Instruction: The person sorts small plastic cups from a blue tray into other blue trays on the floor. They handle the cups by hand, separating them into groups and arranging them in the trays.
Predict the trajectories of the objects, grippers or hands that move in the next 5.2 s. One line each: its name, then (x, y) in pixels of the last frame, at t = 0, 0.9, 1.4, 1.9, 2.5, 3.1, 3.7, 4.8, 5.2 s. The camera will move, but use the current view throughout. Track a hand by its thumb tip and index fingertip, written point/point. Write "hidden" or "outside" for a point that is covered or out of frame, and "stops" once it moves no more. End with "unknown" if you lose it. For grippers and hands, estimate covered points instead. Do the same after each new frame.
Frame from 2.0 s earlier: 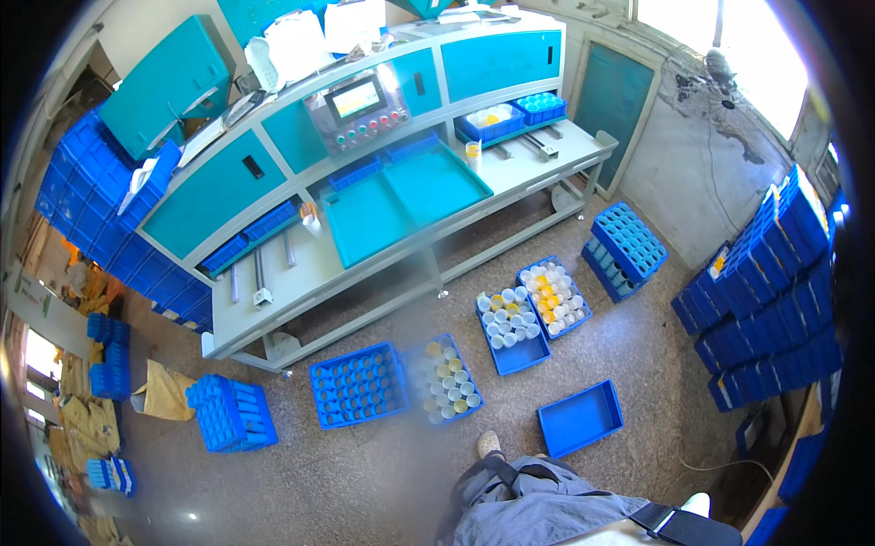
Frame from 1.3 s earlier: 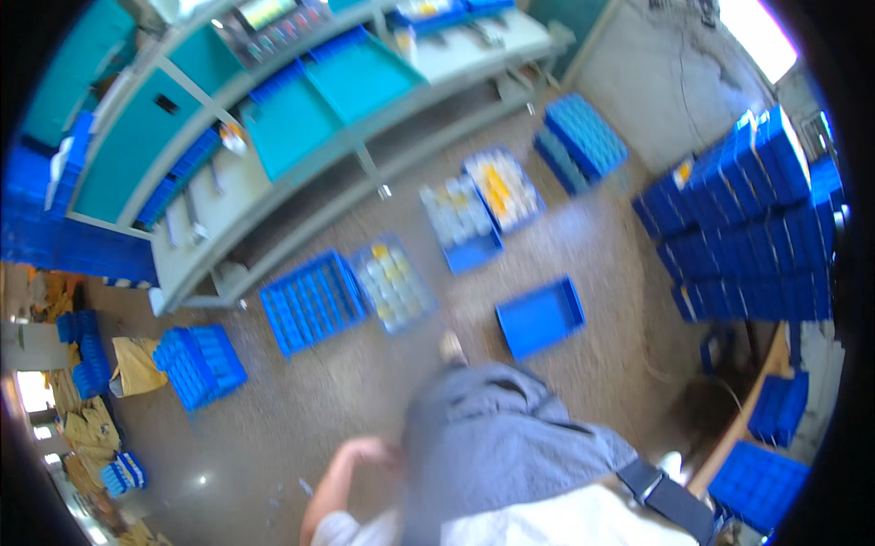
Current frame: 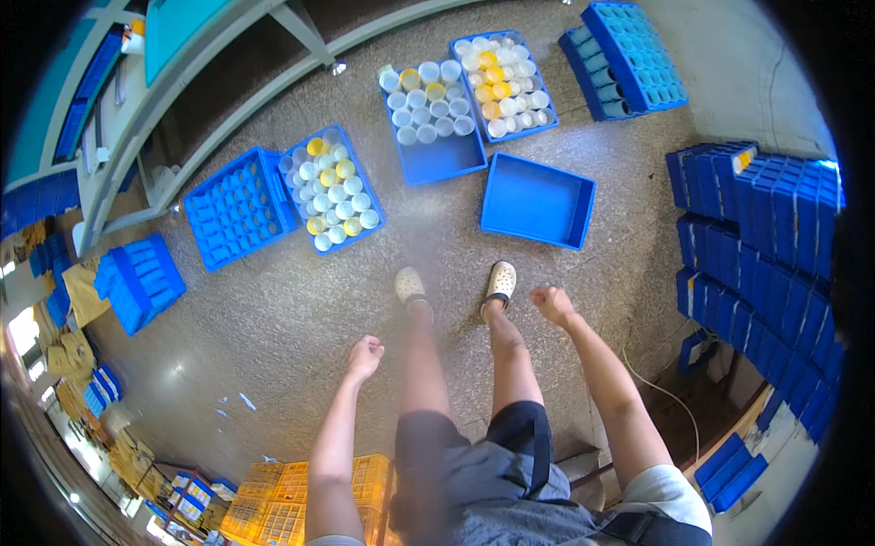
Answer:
empty blue tray: (537, 202) (513, 224) (477, 232) (475, 233) (479, 243) stops
blue tray full of cups with pale green beads: (330, 190) (334, 191) (335, 201) (346, 231) stops
bunch of three translucent cups: hidden (300, 188) (300, 188) (300, 188) (300, 188) (317, 224) (315, 225) (476, 222) (475, 218)
pair of yellow and white cups: hidden (323, 240) (323, 240) (323, 240) (323, 240) (320, 266) (319, 267) (451, 269) (449, 267)
left hand: (381, 345)/(376, 340) (363, 218)/(348, 206) (361, 235)/(352, 224) (363, 275)/(357, 260) (368, 273)/(358, 260) (322, 271)/(323, 264) (317, 271)/(318, 267) (447, 275)/(445, 272) (446, 273)/(443, 272)
right hand: (533, 297)/(531, 295) (478, 260)/(486, 246) (465, 305)/(464, 292) (466, 307)/(466, 293) (468, 311)/(470, 298) (323, 237)/(321, 225) (315, 231)/(313, 228) (476, 230)/(479, 227) (473, 228)/(479, 222)

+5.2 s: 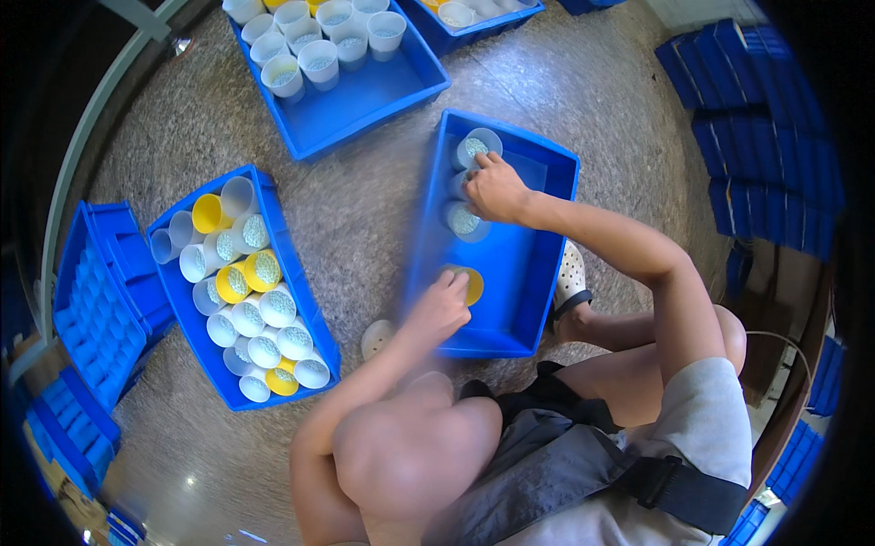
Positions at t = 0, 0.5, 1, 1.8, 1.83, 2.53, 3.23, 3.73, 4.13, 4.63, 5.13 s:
pair of yellow and white cups: (458, 298) (466, 267) (467, 261) (447, 278) stops
left hand: (456, 312)/(449, 310) (467, 282)/(460, 281) (471, 278)/(464, 278) (252, 375)/(245, 359) (251, 377)/(244, 362) (257, 367)/(258, 365) stops
right hand: (474, 208)/(481, 193) (481, 202)/(491, 184) (481, 204)/(493, 184) (296, 264)/(289, 245) (277, 275)/(268, 258) (224, 300)/(224, 293) (221, 301)/(217, 293) (224, 302)/(219, 292) (224, 301)/(219, 291) (228, 309)/(217, 293) (227, 308)/(221, 297)

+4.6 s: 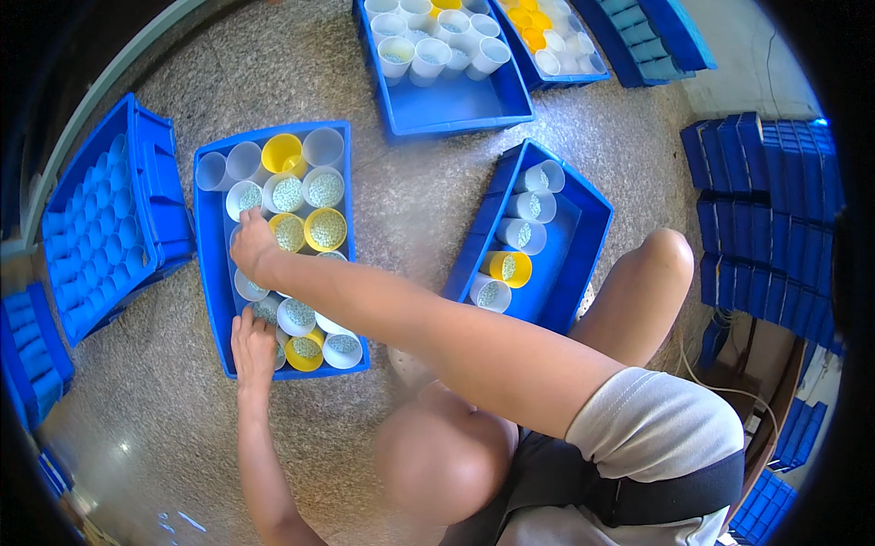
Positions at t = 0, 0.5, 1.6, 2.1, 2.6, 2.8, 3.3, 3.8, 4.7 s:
bunch of three translucent cups: (533, 206) (533, 206) (533, 206) (529, 207) (529, 190) (332, 194) (217, 247) stops
pair of yellow and white cups: (499, 280) (499, 280) (499, 280) (504, 280) (391, 307) (224, 366) (227, 363) (229, 337) (233, 344)
left hand: (266, 333)/(267, 331) (264, 333)/(264, 332) (264, 344)/(264, 339) (498, 301)/(498, 293) (379, 346)/(379, 331) (224, 378)/(222, 367) (228, 374)/(227, 365) (250, 342)/(243, 323) (278, 266)/(223, 259)
right hand: (255, 265)/(244, 246) (254, 264)/(248, 251) (393, 246)/(385, 234) (528, 237)/(534, 210) (534, 213)/(539, 195) (356, 215)/(357, 196) (224, 255)/(218, 243) (263, 239)/(248, 216) (305, 249)/(274, 221)

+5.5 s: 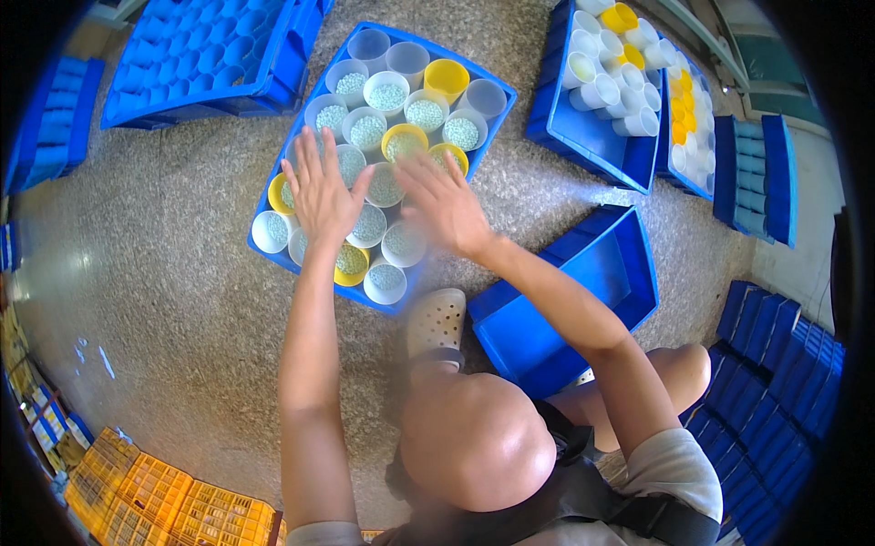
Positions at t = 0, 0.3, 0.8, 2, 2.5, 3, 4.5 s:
blue tray full of cups with pale green beads: (381, 167) (381, 167) (381, 167) (338, 191) (341, 190) (333, 208) (333, 208)
blue tray partly filled with cups: (599, 93) (599, 93) (599, 93) (599, 93) (599, 93) (599, 104) (554, 92)
right hand: (402, 213)/(396, 168) (357, 140)/(348, 105) (451, 133)/(430, 111) (450, 255)/(455, 204) (568, 170)/(584, 141) (547, 167)/(546, 156) (528, 176)/(543, 150)

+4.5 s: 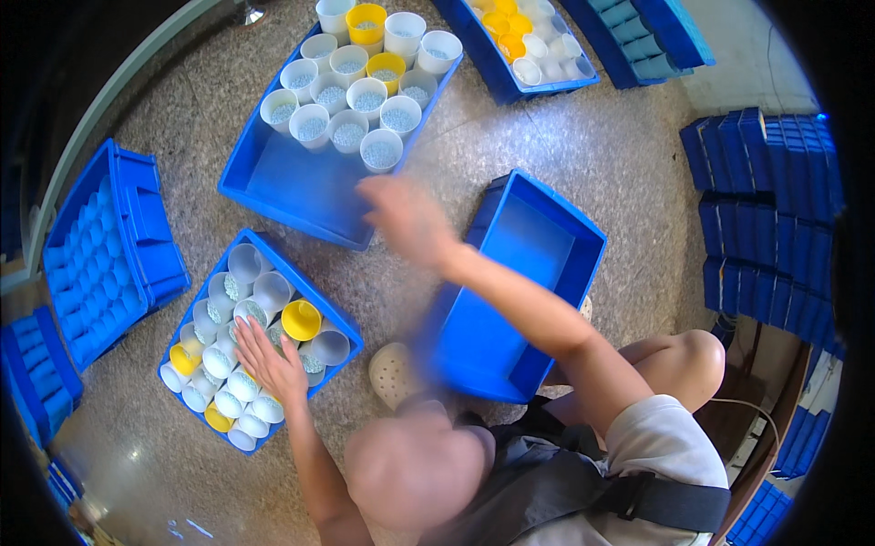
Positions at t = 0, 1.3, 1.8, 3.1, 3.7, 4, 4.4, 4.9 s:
blue tray partly filled with cups: (339, 131) (343, 130) (338, 101) (325, 133) (321, 157) stops
pair of white cups: (290, 93) (290, 93) (290, 93) (290, 93) (309, 89) (284, 98) (281, 105) (291, 101)
bunch of white cups with green tag: (332, 23) (332, 23) (332, 23) (332, 23) (332, 23) (369, 104) (369, 109) (378, 111)
left hand: (280, 335)/(249, 316) (380, 230)/(367, 195) (265, 193)/(265, 181) (412, 81)/(387, 58) (380, 73)/(358, 74) (331, 93)/(308, 86) (305, 96)/(278, 90) (309, 94)/(297, 99)
right hand: (372, 221)/(367, 191) (460, 70)/(459, 61) (450, 122)/(461, 113) (387, 164)/(390, 167) (433, 142)/(433, 137) (423, 126)/(415, 78) (423, 127)/(382, 86) (422, 131)/(381, 100)

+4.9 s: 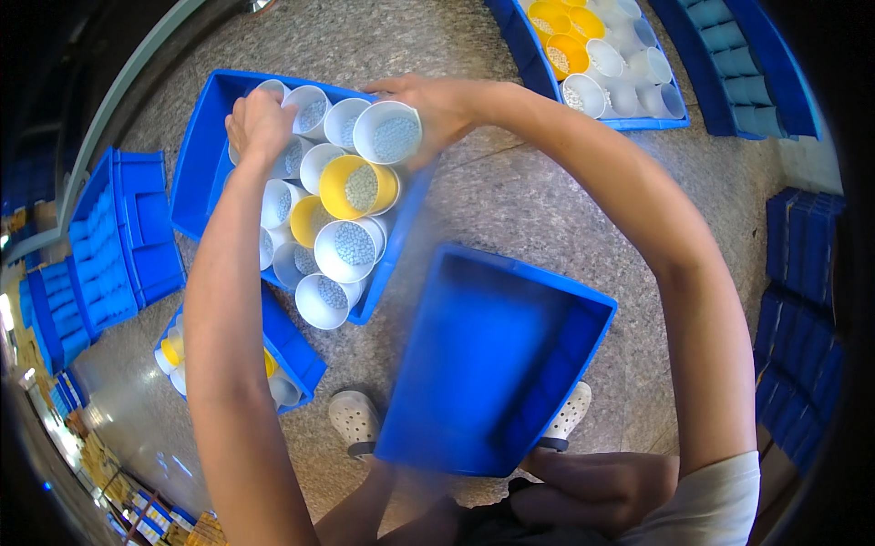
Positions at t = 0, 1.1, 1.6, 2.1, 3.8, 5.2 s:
pair of white cups: (288, 105) (419, 372) (481, 279) (490, 269) (495, 281) (495, 281)
bunch of white cups with green tag: (375, 130) (618, 355) (579, 336) (582, 324) (583, 315) (586, 322)
left hand: (291, 107)/(279, 112) (426, 377)/(411, 364) (486, 279)/(475, 282) (499, 269)/(482, 272) (565, 307)/(552, 288) (270, 147)/(265, 144)
right hand: (416, 168)/(368, 120) (628, 368)/(593, 323) (599, 342)/(572, 319) (600, 331)/(566, 300) (580, 342)/(604, 307) (358, 170)/(346, 155)

